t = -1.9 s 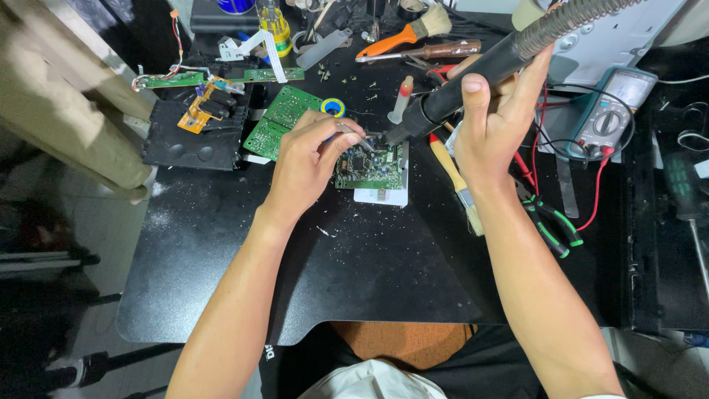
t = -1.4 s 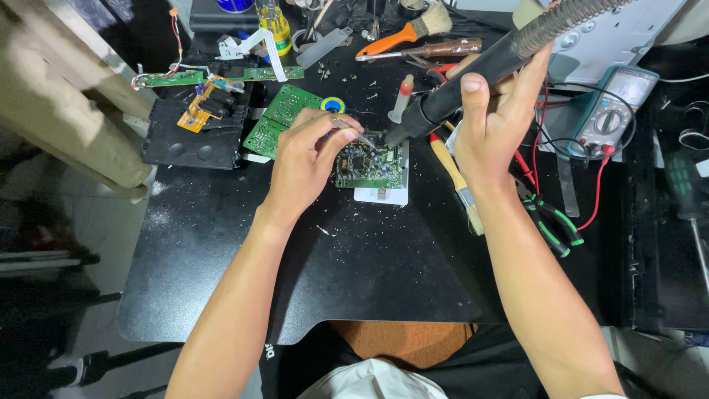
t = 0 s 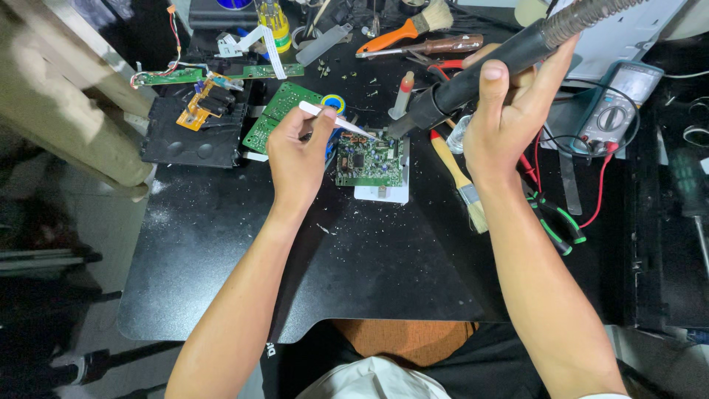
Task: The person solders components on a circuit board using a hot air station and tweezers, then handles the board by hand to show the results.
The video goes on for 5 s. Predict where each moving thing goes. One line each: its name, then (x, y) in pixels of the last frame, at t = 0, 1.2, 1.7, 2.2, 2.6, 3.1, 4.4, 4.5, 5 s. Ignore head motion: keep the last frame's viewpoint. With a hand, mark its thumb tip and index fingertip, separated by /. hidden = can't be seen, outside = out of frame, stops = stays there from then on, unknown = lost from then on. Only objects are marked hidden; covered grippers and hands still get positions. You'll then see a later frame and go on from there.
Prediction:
black hot air gun handpiece: (476, 80) (493, 77) stops
metal tweezers: (338, 122) (362, 135) (363, 134) (359, 128) stops
left hand: (332, 112)/(333, 114) (366, 134)/(363, 128) (366, 139)/(366, 130) (357, 127)/(350, 107) stops
right hand: (490, 65)/(567, 25) (520, 67)/(605, 37) (519, 67)/(603, 37) (515, 68)/(599, 36) (518, 67)/(602, 33) (520, 66)/(602, 36) (515, 65)/(598, 32) stops

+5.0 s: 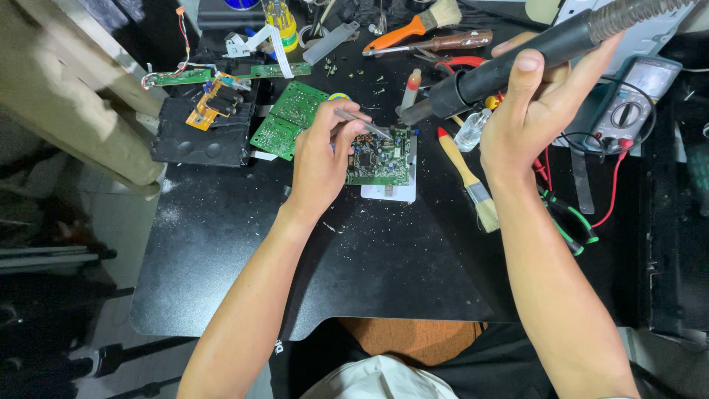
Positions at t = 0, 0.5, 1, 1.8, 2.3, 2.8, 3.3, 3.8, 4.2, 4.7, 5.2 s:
black hot air gun handpiece: (500, 72) (503, 73) (484, 76) (477, 78) (480, 76) (479, 77) (480, 77) (479, 77) (480, 77) (472, 80) (473, 80)
right hand: (527, 64)/(612, 25) (529, 59)/(618, 25) (508, 62)/(588, 25) (493, 60)/(569, 19) (498, 62)/(580, 18) (496, 59)/(576, 21) (498, 61)/(577, 20) (498, 60)/(577, 19) (499, 60)/(576, 20) (487, 63)/(566, 21) (489, 62)/(565, 21)

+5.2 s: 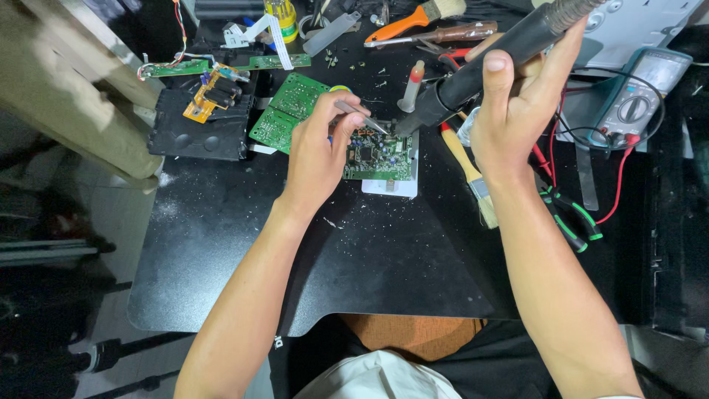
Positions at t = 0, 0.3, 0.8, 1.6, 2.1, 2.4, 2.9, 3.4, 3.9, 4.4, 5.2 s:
black hot air gun handpiece: (476, 72) (474, 73) (471, 75) (464, 77) (463, 81) (462, 81) (469, 78) (473, 75) (488, 70) (474, 75) (478, 75)
right hand: (493, 54)/(574, 10) (489, 54)/(570, 10) (487, 56)/(566, 12) (479, 64)/(554, 15) (475, 65)/(552, 18) (474, 65)/(555, 17) (483, 60)/(561, 14) (489, 58)/(568, 17) (508, 47)/(585, 5) (491, 58)/(565, 17) (495, 54)/(571, 8)

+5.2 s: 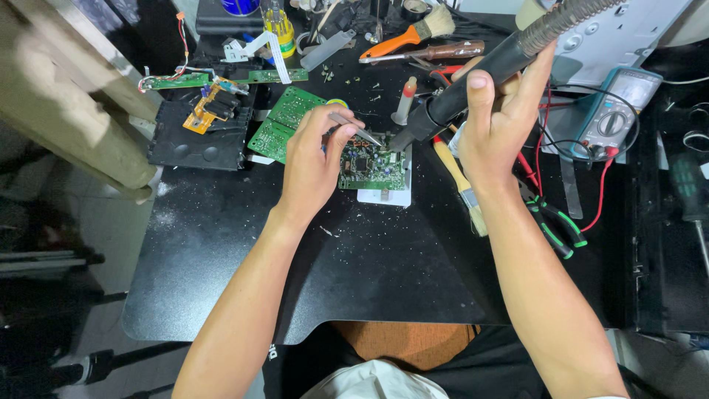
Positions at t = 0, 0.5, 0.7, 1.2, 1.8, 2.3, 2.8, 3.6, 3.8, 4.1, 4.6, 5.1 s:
black hot air gun handpiece: (463, 90) (463, 88) (462, 88) (457, 90) (461, 88) (488, 79) (550, 41) (550, 25) stops
right hand: (478, 71)/(546, 30) (477, 72)/(547, 32) (477, 71)/(545, 33) (471, 72)/(541, 32) (475, 74)/(547, 34) (509, 57)/(592, 26) (634, 54)/(612, 42) (628, 51)/(597, 29) (630, 50)/(595, 26) (631, 51)/(600, 24) stops

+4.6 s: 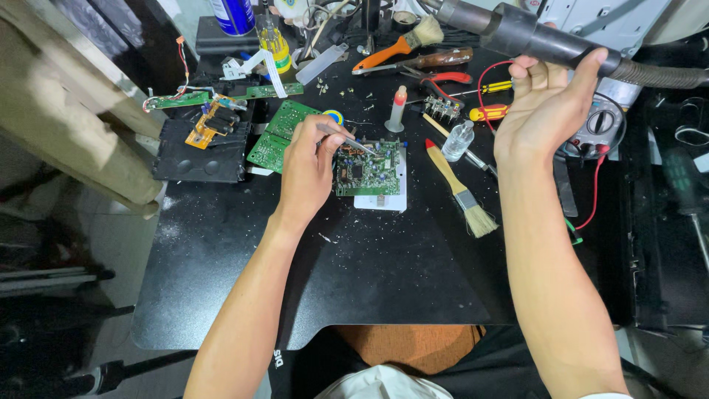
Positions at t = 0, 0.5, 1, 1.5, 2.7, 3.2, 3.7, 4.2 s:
right hand: (606, 59)/(575, 35) (605, 58)/(575, 34) (606, 58)/(573, 31) (604, 58)/(571, 31) (603, 58)/(568, 34) (602, 59)/(572, 34) (605, 58)/(574, 37) (601, 59)/(555, 34)

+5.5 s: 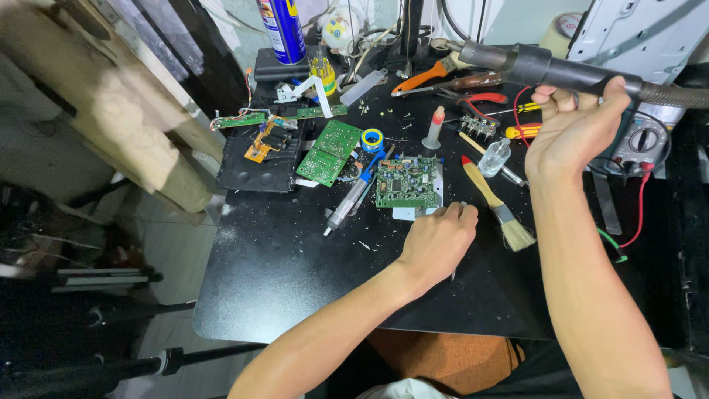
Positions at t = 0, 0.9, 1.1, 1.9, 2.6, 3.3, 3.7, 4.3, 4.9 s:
black hot air gun handpiece: (545, 70) (421, 97) (416, 70) (438, 57) (402, 92) (387, 103) (372, 83) hidden hidden
metal tweezers: (455, 264) (375, 330) stops
left hand: (467, 226)/(464, 221) (390, 194)/(399, 187) (375, 191)/(386, 182) (382, 184)/(388, 142) (374, 212)/(377, 188) (367, 215)/(365, 202) (352, 193)/(351, 182) (386, 135)/(385, 122) (396, 165)/(397, 150)
right hand: (626, 83)/(589, 73) (483, 131)/(454, 120) (483, 114)/(442, 98) (487, 87)/(460, 78) (429, 101)/(411, 108) (406, 117)/(395, 144) (405, 111)/(381, 125) (551, 26)/(520, 38) (463, 156)/(460, 149)

